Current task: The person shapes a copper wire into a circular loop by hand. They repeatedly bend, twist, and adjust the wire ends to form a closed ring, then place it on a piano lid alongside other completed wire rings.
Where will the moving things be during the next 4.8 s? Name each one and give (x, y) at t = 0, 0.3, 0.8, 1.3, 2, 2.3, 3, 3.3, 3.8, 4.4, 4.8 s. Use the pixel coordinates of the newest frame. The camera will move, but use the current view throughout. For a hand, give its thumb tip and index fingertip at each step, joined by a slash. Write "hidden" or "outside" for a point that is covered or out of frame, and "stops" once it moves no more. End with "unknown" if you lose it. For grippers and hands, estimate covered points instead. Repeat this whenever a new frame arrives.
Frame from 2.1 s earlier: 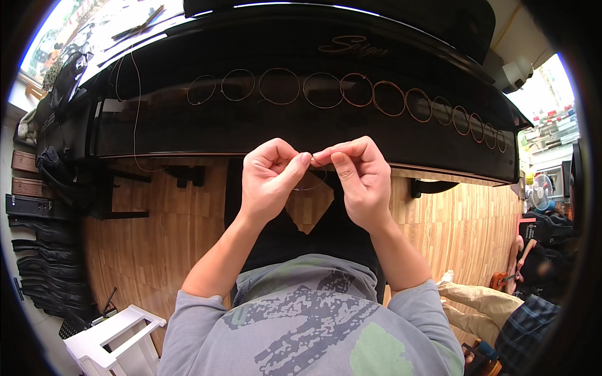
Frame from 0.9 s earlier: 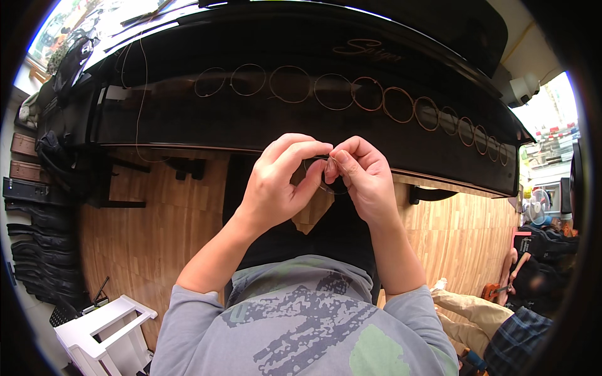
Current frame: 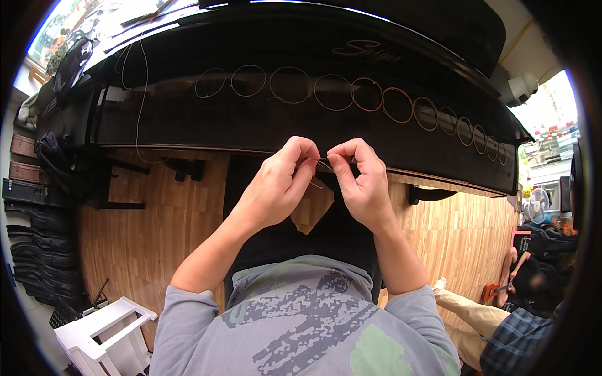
thin wire loop: (320, 176) (322, 177) (322, 180) (317, 185) (319, 187) (320, 188) (328, 189) (323, 177) (321, 182) stops
left hand: (309, 165)/(314, 160) (319, 169)/(317, 174) (322, 172)/(325, 174) (313, 169)/(301, 187) (312, 179)/(298, 192) (314, 178)/(301, 193) (309, 161)/(319, 181) (309, 157)/(318, 146) (307, 162)/(320, 158) stops
right hand: (332, 158)/(334, 157) (332, 164)/(337, 162) (333, 166)/(337, 164) (324, 172)/(327, 172) (339, 178)/(343, 188) (341, 175)/(339, 185) (334, 161)/(333, 171) (343, 153)/(336, 160) (353, 151)/(346, 162) (340, 157)/(335, 164) (342, 162)/(338, 168)

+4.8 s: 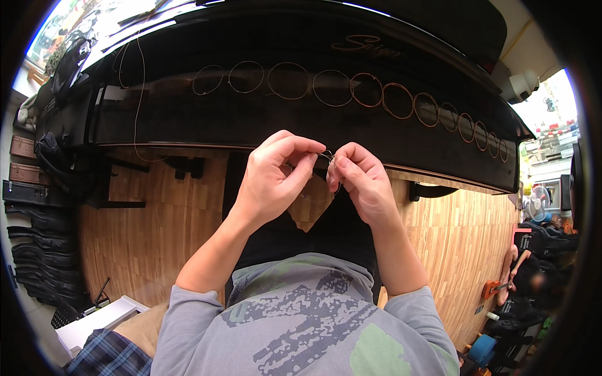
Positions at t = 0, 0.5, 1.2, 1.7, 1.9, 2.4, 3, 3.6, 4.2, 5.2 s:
thin wire loop: (315, 178) (315, 168) (313, 152) (310, 159) (312, 162) (316, 173) (308, 160) (316, 168) (334, 173) (357, 170)
left hand: (309, 156)/(319, 151) (312, 157)/(320, 146) (295, 131)/(309, 134) (296, 131)/(303, 147) (301, 132)/(306, 149) (307, 137)/(313, 156) (293, 131)/(301, 148) (331, 183)/(323, 161) (329, 160)/(329, 161) (355, 160)/(363, 151)
right hand: (341, 158)/(337, 165) (334, 170)/(326, 160) (333, 149)/(323, 146) (350, 155)/(348, 149) (351, 157)/(352, 155) (333, 166)/(328, 169) (348, 156)/(352, 161) (336, 174)/(345, 175) (348, 165)/(356, 161) (362, 168)/(370, 164)

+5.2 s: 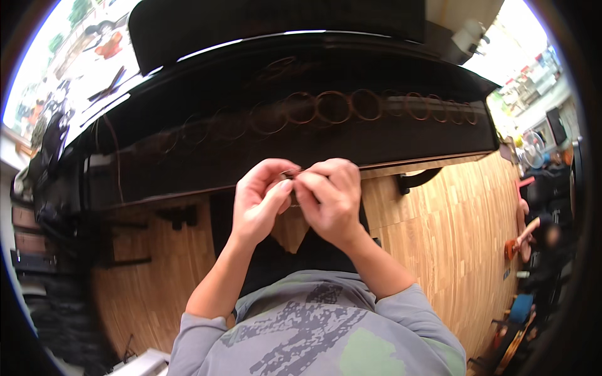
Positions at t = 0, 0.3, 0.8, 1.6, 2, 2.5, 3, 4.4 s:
thin wire loop: (292, 188) (289, 193) (292, 194) (276, 183) (273, 170) (265, 169) (260, 185) (281, 181)
left hand: (287, 180)/(292, 170) (278, 190)/(286, 179) (286, 184)/(288, 185) (251, 162)/(259, 165) (244, 161)/(256, 152) (229, 156)/(259, 136) (226, 161)/(269, 147) (287, 165)/(290, 158)
right hand: (296, 184)/(300, 179) (302, 182)/(304, 182) (296, 176)/(299, 181) (293, 177)/(286, 169) (293, 173)/(287, 172) (275, 195)/(281, 165) (267, 213)/(261, 150) (308, 202)/(306, 186)

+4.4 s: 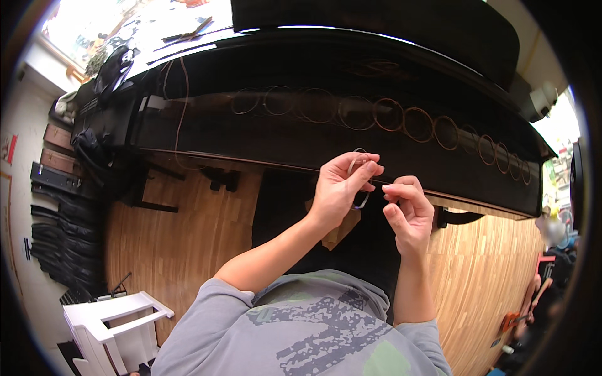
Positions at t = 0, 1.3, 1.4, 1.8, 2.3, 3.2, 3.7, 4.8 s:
thin wire loop: (360, 178) (336, 157) (336, 157) (338, 158) (369, 155) (530, 183) hidden hidden
left hand: (372, 164)/(376, 158) (308, 154)/(293, 104) (309, 155)/(294, 104) (309, 155)/(296, 104) (306, 155)/(289, 102) (297, 144)/(281, 113) (396, 215)/(402, 209) (157, 101)/(153, 98)
right hand: (384, 208)/(386, 191) (325, 190)/(354, 143) unknown

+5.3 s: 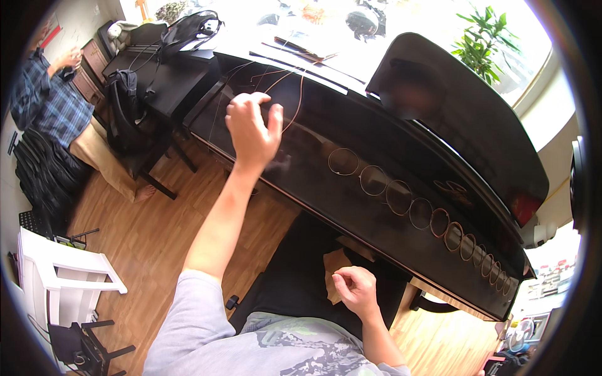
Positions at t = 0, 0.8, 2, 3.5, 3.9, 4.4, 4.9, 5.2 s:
long copper wire: (296, 111) (314, 156) (349, 172) (374, 322) (390, 290) (394, 300) (364, 290) (345, 292)
left hand: (276, 107)/(263, 95) (300, 177)/(310, 187) (335, 55)/(328, 47) (351, 304)/(373, 300) (319, 241)/(336, 228) (357, 318)/(376, 283) (345, 321)/(363, 292) (324, 290)/(331, 272)
right hand: (335, 275)/(339, 276) (333, 266)/(337, 266) (365, 102)/(357, 99) (370, 323)/(362, 326) (392, 338)/(379, 344) (366, 326)/(363, 321) (336, 323)/(335, 317) (338, 314)/(334, 310)

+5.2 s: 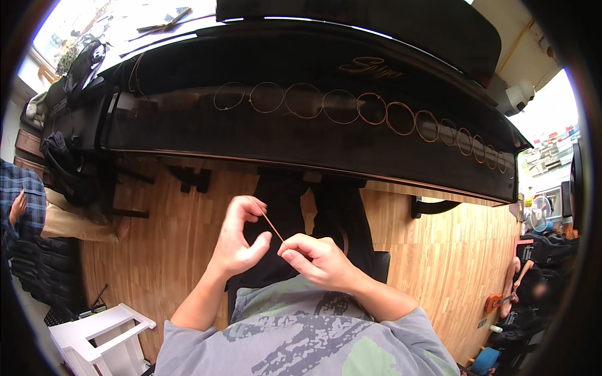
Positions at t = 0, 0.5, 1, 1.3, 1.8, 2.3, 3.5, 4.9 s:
long copper wire: (274, 228) (274, 222) (279, 219) (301, 217) (261, 183) (296, 191) (308, 209) (306, 184)
left hand: (265, 234)/(261, 212) (259, 205)/(268, 198) (271, 198)/(278, 191) (288, 238)/(310, 207) (268, 192)/(275, 184) (293, 206)/(297, 197) (300, 214)/(307, 213) (293, 204)/(283, 182)
right hand: (285, 256)/(283, 253) (294, 243)/(286, 245) (284, 258)/(280, 254) (294, 241)/(298, 243) (322, 226)/(321, 219) (334, 206)/(335, 192) (322, 209)/(314, 198) (348, 180)/(325, 188)

